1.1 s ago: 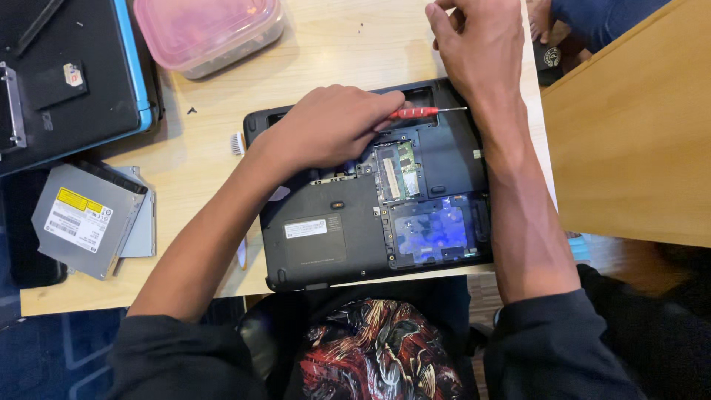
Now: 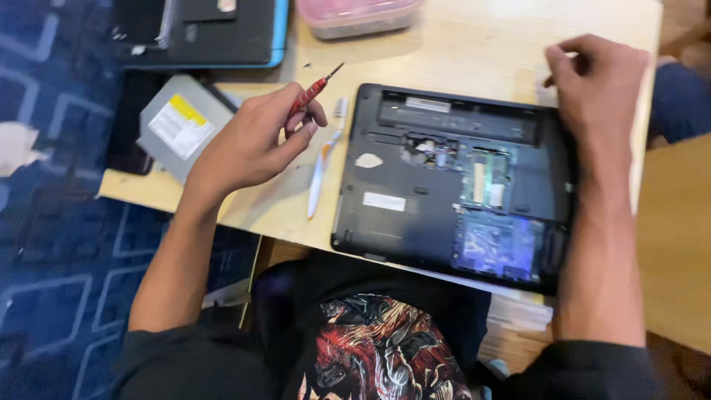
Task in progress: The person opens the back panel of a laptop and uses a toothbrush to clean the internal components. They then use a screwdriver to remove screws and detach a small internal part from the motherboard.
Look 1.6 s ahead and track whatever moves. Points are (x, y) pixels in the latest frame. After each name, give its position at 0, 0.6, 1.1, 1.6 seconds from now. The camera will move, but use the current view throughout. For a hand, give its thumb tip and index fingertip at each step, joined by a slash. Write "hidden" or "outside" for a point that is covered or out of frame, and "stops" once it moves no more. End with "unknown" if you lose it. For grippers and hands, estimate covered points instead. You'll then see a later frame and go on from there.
red precision screwdriver: (311, 92) (317, 162) (471, 85) (498, 124)
left hand: (311, 128)/(290, 132) (293, 169)/(290, 171) (456, 113)/(453, 110) (486, 118)/(479, 117)
right hand: (548, 51)/(545, 58) (535, 71)/(536, 73) (527, 69)/(524, 72) (522, 70)/(522, 73)

